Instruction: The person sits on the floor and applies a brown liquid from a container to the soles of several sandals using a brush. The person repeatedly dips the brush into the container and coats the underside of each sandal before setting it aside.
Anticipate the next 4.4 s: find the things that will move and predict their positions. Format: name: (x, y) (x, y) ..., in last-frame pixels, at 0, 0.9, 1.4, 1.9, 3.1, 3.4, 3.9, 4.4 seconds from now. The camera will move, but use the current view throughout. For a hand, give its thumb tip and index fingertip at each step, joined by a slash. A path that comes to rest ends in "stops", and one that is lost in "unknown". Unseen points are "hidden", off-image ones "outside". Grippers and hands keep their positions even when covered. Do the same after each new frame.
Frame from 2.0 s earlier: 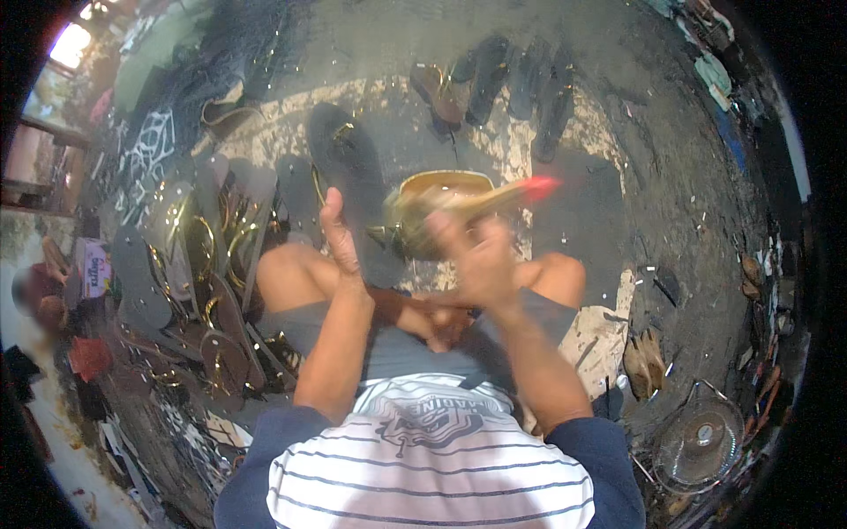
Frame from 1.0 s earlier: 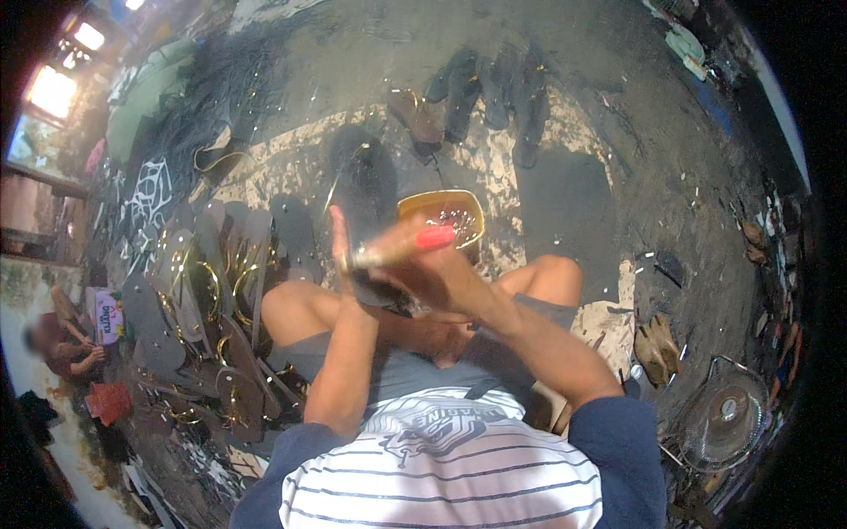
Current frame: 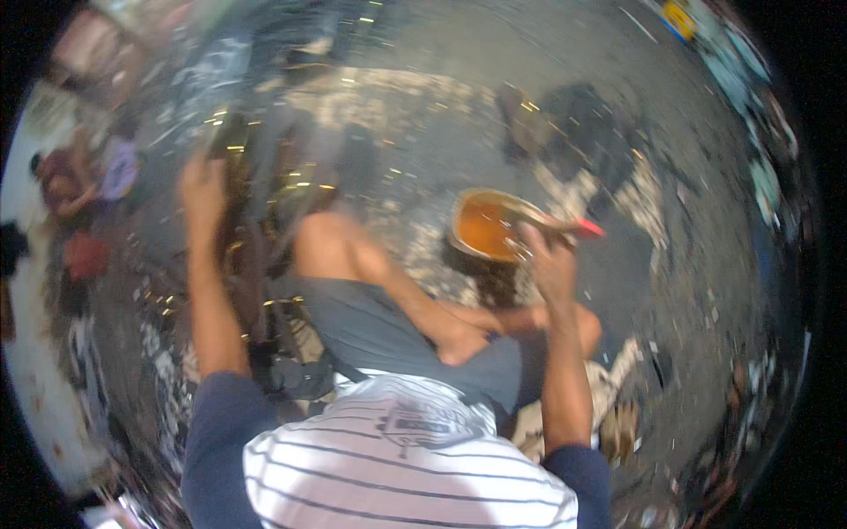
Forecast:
wooden brush with red tip: (545, 222) (545, 203) (483, 212) (504, 214) (461, 268) (491, 243) (589, 282) (529, 220)
dark sandal with gold straps: (228, 165) (381, 254) (401, 278) (396, 307) (425, 174) (431, 183) (526, 132) (549, 127)
left hand: (223, 158)/(214, 150) (355, 224)/(386, 208) (369, 229)/(420, 211) (360, 308)/(413, 296) (411, 163)/(468, 170) (412, 163)/(466, 169) (484, 113)/(485, 111) (219, 137)/(213, 124)
right hand: (530, 229)/(530, 225) (506, 204)/(503, 193) (438, 243)/(449, 221) (501, 220)/(509, 211) (452, 294)/(434, 266) (459, 274)/(463, 252) (557, 284)/(568, 266) (517, 231)/(522, 222)

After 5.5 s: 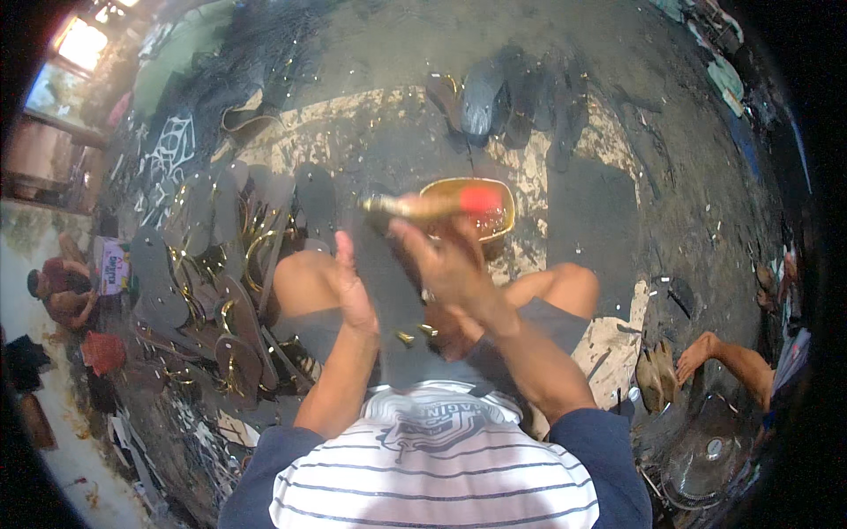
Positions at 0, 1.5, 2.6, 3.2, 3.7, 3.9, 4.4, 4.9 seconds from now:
wooden brush with red tip: (430, 205) (535, 214) (456, 202) (659, 287) (535, 196) (469, 196) (582, 172) (419, 194)
dark sandal with gold straps: (394, 291) (341, 227) (413, 181) (586, 143) stops
dark sandal with gold straps: hidden hidden hidden hidden (227, 222) (207, 219) (312, 285) (378, 296)
left hand: (335, 237)/(392, 222) (309, 228)/(350, 208) (373, 170)/(424, 170) (546, 141)/(551, 146) (242, 208)/(216, 201) (198, 216)/(183, 190) (340, 287)/(298, 246) (331, 254)/(369, 231)
right hand: (402, 237)/(401, 213) (529, 214)/(536, 208) (436, 235)/(431, 208) (641, 286)/(647, 266) (505, 205)/(504, 204) (465, 211)/(473, 202) (554, 190)/(562, 179) (386, 228)/(391, 208)

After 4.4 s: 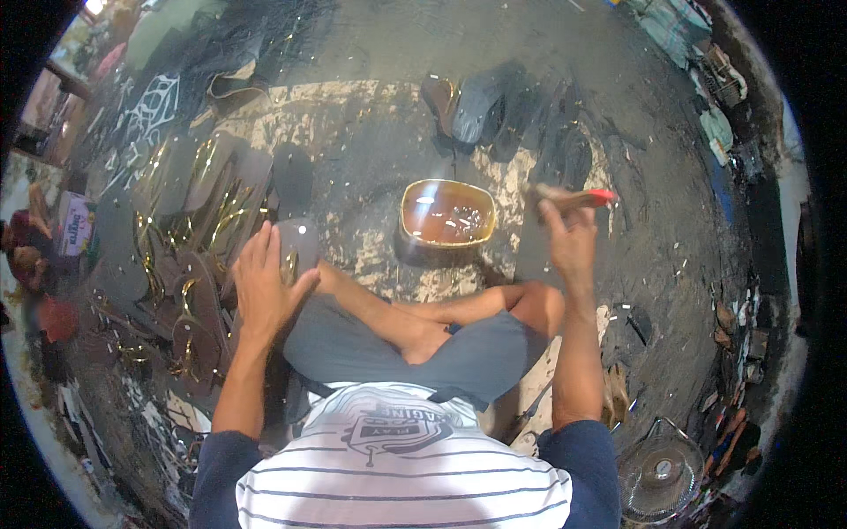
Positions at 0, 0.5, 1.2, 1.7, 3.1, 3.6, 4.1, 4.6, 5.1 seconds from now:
wooden brush with red tip: (569, 198) (412, 194) (446, 200) (557, 212) (447, 208) (592, 294) (551, 243) (454, 206) (601, 209)
dark sandal with gold straps: (285, 271) (358, 290) (347, 319) (338, 242) (392, 197) (513, 141) (540, 149) stops
dark sandal with gold straps: hidden hidden hidden hidden hidden hidden (184, 173) (236, 180) (307, 262)
left hand: (310, 276)/(273, 228) (312, 241)/(353, 223) (296, 279)/(360, 260) (307, 224)/(351, 209) (354, 177)/(408, 176) (485, 108)/(477, 120) (209, 145)/(186, 129) (221, 182)/(221, 168) (324, 292)/(298, 230)
right hand: (539, 211)/(548, 201) (373, 224)/(381, 203) (441, 212)/(454, 205) (520, 215)/(521, 217) (416, 245)/(412, 213) (554, 295)/(563, 275) (524, 245)/(521, 245) (449, 218)/(458, 209) (572, 211)/(579, 203)

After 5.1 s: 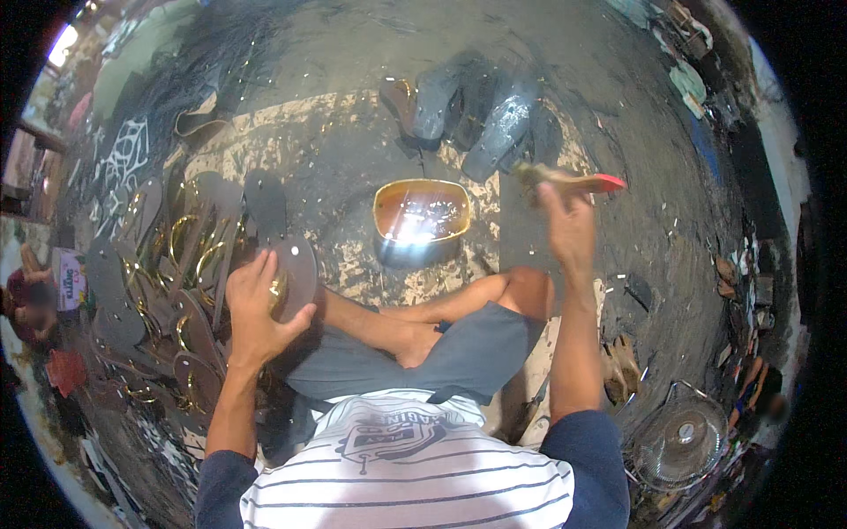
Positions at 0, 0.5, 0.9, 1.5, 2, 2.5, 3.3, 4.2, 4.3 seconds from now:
wooden brush with red tip: (572, 183) (407, 193) (388, 246) (446, 189) (420, 240) (390, 187) (564, 263) (431, 207) (431, 206)
dark sandal with gold straps: (285, 284) (362, 301) (354, 295) (336, 333) (342, 208) (374, 232) (478, 99) (504, 87) (504, 87)
dark sandal with gold straps: hidden hidden hidden hidden hidden hidden hidden (227, 238) (246, 278)
left hand: (306, 310)/(271, 255) (295, 270)/(339, 237) (297, 253)/(343, 232) (294, 337)/(344, 313) (301, 200)/(352, 185) (313, 198)/(369, 185) (439, 88)/(455, 107) (197, 241)/(197, 233) (216, 266)/(213, 253)
right hand: (542, 190)/(548, 180) (372, 213)/(380, 194) (362, 274)/(356, 247) (424, 204)/(433, 191) (395, 242)/(397, 232) (371, 231)/(370, 200) (526, 267)/(536, 244) (432, 215)/(441, 206) (433, 213)/(440, 203)

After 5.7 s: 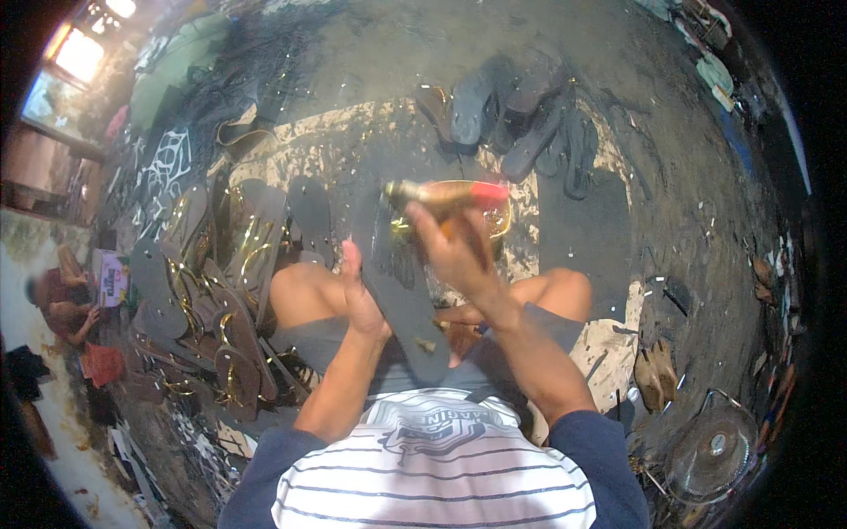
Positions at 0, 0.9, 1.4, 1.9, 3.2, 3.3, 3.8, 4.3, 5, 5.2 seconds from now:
wooden brush with red tip: (445, 194) (505, 177) (466, 218) (417, 267) (642, 285) (606, 269) (464, 203) (584, 185) (416, 205) (413, 229)
dark sandal with gold straps: (400, 284) (397, 312) (390, 204) (389, 203) (589, 154) (583, 143) stops
dark sandal with gold straps: hidden hidden hidden hidden hidden (245, 246) (243, 237) (308, 307) (376, 287) (368, 287)
left hand: (332, 239)/(396, 217) (354, 316)/(398, 305) (350, 206)/(396, 190) (366, 200)/(418, 188) (480, 132)/(483, 144) (348, 168)/(350, 181) (221, 285)/(213, 272) (313, 311)/(307, 300) (320, 250)/(367, 229) (310, 249)/(365, 225)
right hand: (408, 233)/(404, 215) (480, 197)/(486, 186) (422, 253)/(428, 226) (416, 250)/(401, 239) (631, 278)/(621, 280) (603, 268)/(595, 263) (463, 218)/(471, 208) (557, 199)/(562, 191) (389, 230)/(392, 208) (381, 253)/(382, 231)

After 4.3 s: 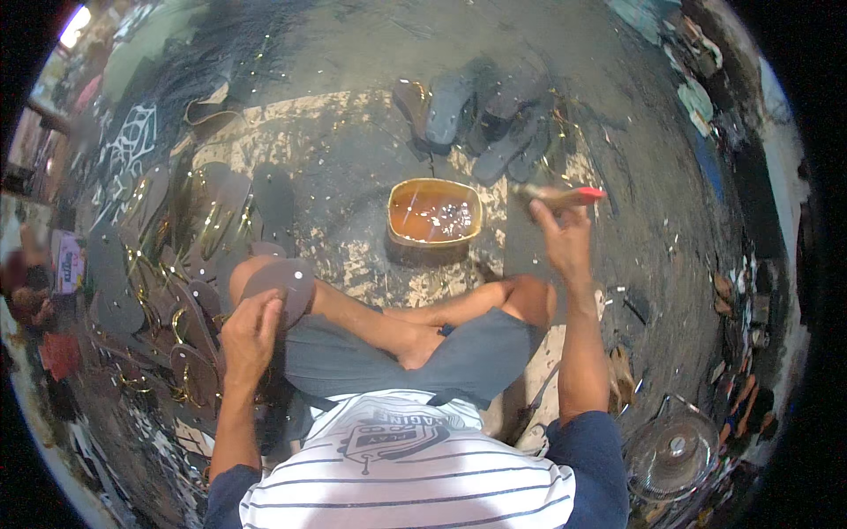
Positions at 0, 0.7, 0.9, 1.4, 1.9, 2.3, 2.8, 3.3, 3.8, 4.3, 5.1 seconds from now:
wooden brush with red tip: (561, 197) (396, 205) (390, 229) (417, 193) (454, 193) (572, 189) (415, 248) (387, 203) (616, 291) (553, 249) (460, 187)
dark sandal with gold straps: (271, 304) (350, 288) (342, 288) (363, 288) (343, 329) (340, 258) (335, 194) (379, 211) (512, 164) (511, 146) (511, 146)
dark sandal with gold straps: hidden hidden hidden hidden hidden hidden (222, 212) (222, 212) (222, 212) (217, 196) (173, 242)
left hand: (276, 309)/(270, 296) (289, 246)/(340, 226) (279, 243)/(338, 221) (302, 240)/(359, 220) (293, 322)/(352, 297) (306, 249)/(349, 222) (294, 178)/(353, 153) (326, 190)/(387, 179) (489, 130)/(501, 153) (251, 222)/(232, 193) (195, 253)/(186, 237)
right hand: (533, 208)/(537, 201) (365, 229)/(369, 206) (355, 252)/(357, 229) (375, 227)/(375, 216) (440, 198)/(449, 189) (534, 190)/(533, 188) (380, 263)/(385, 241) (371, 243)/(369, 215) (575, 287)/(582, 266) (529, 249)/(523, 245) (441, 205)/(446, 193)

